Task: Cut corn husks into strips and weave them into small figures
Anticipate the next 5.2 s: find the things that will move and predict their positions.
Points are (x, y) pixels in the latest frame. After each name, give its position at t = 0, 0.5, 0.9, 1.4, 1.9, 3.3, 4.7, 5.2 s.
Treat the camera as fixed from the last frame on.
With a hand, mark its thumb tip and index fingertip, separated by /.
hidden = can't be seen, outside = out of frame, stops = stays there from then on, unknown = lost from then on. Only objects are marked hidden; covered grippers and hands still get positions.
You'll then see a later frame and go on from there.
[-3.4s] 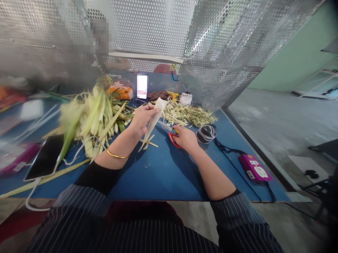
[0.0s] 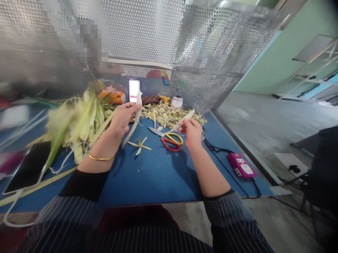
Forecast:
pale corn husk strip: (182, 122) (170, 132) (162, 126) (163, 128) (163, 122) (166, 139) (142, 130) (143, 126)
pale tapered corn husk piece: (136, 118) (156, 122) hidden hidden hidden hidden hidden hidden
left hand: (142, 106)/(137, 109) (154, 112)/(149, 117) (154, 114)/(149, 103) (161, 130)/(158, 131) (150, 120)/(148, 126) (162, 147)/(163, 153) (153, 138)/(151, 141) (153, 136)/(152, 139)
right hand: (184, 119)/(183, 122) (170, 125)/(166, 125) (168, 129)/(167, 133) (171, 126)/(172, 131) (178, 127)/(176, 127) (170, 126)/(171, 130) (155, 145)/(152, 145) (154, 143)/(154, 145)

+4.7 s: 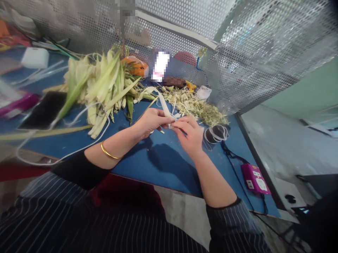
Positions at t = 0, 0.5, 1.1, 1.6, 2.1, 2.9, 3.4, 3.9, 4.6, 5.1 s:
pale corn husk strip: (165, 108) (168, 102) (178, 105) (181, 105) (176, 107) (174, 105) (173, 104) (172, 107) (174, 103) (180, 103)
left hand: (175, 119)/(170, 123) (175, 117)/(173, 121) (180, 123)/(178, 128) (175, 128)/(174, 127) (174, 125)/(172, 119) (175, 121)/(172, 123) (177, 119)/(172, 121) (177, 121)/(172, 122) (178, 121)/(174, 122) (182, 125)/(177, 123)
right hand: (175, 128)/(172, 127) (175, 125)/(173, 127) (178, 123)/(179, 126) (174, 124)/(178, 126) (174, 122)/(176, 125) (174, 122)/(173, 126) (176, 124)/(177, 123) (177, 124)/(175, 125) (177, 123)/(178, 126) (177, 122)/(183, 119)

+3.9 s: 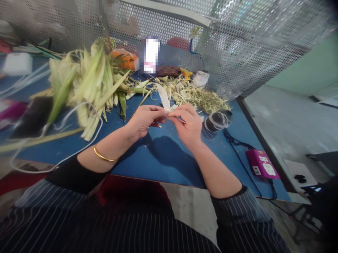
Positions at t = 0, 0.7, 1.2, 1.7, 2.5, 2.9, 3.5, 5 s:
pale corn husk strip: (164, 98) (166, 93) (172, 93) (167, 98) (169, 95) (171, 93) (167, 97) (171, 93)
right hand: (171, 116)/(169, 117) (171, 115)/(173, 118) (171, 114)/(178, 110) (173, 114)/(177, 109) (175, 113)/(174, 117) (175, 113)/(175, 116) (174, 113)/(179, 110) (175, 114)/(177, 110)

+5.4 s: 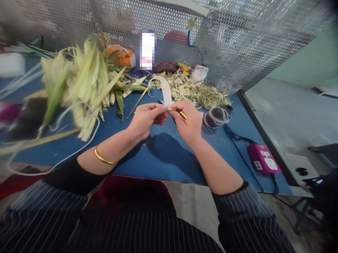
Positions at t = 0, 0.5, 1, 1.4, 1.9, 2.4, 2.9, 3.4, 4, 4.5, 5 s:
pale corn husk strip: (166, 89) (164, 91) (164, 107) (162, 107) (159, 100) (162, 97) (164, 99) (165, 97) (164, 103) (166, 96) (171, 110)
left hand: (169, 107)/(167, 112) (170, 109)/(165, 111) (171, 110)/(168, 111) (172, 109)/(169, 111) (168, 107)/(165, 110) (169, 108)/(165, 111) (171, 110)/(166, 114) (170, 115)/(168, 115) (170, 110)/(167, 114) (170, 110)/(165, 111) (174, 111)/(168, 114)
right hand: (172, 111)/(170, 111) (172, 110)/(172, 114) (172, 111)/(175, 111) (172, 110)/(177, 107) (173, 111)/(167, 112) (171, 112)/(168, 114) (170, 113)/(172, 113) (171, 112)/(173, 113) (171, 110)/(171, 113) (170, 112)/(171, 114) (172, 110)/(174, 110)

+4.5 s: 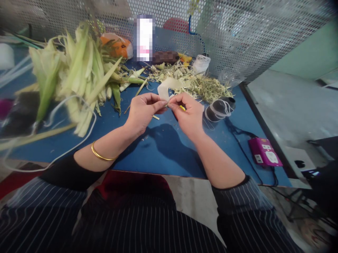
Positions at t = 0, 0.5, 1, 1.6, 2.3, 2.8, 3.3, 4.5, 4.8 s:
pale corn husk strip: (165, 88) (171, 103) (158, 98) (171, 103) (160, 93) (162, 94) (175, 94) (175, 104) (176, 105)
right hand: (170, 104)/(171, 107) (171, 103)/(173, 102) (169, 103)/(170, 105) (173, 103)/(174, 104) (172, 104)/(170, 105) (173, 103)/(171, 106) (169, 102)/(172, 105) (171, 101)/(173, 104) (171, 101)/(174, 99)

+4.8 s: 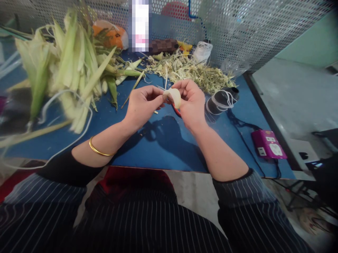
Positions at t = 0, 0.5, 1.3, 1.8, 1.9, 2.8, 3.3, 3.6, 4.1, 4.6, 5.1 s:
pale corn husk strip: (174, 96) (168, 85) (171, 86) (168, 86) (168, 86) (170, 89) (170, 92) (167, 88) (164, 92) (171, 91) (171, 95)
left hand: (171, 96)/(166, 99) (165, 94)/(162, 98) (165, 93)/(164, 98) (166, 93)/(165, 97) (166, 94)/(164, 97) (168, 93)/(166, 99) (167, 94)/(164, 98) (165, 93)/(162, 96) (165, 96)/(162, 98) (166, 96)/(162, 99) (165, 100)/(163, 101)
right hand: (169, 93)/(172, 90) (166, 95)/(169, 98) (167, 93)/(170, 96) (169, 93)/(169, 96) (169, 93)/(170, 96) (172, 91)/(172, 92) (173, 87)/(173, 92) (168, 93)/(172, 91) (168, 95)/(170, 99) (166, 94)/(172, 97) (165, 96)/(172, 94)

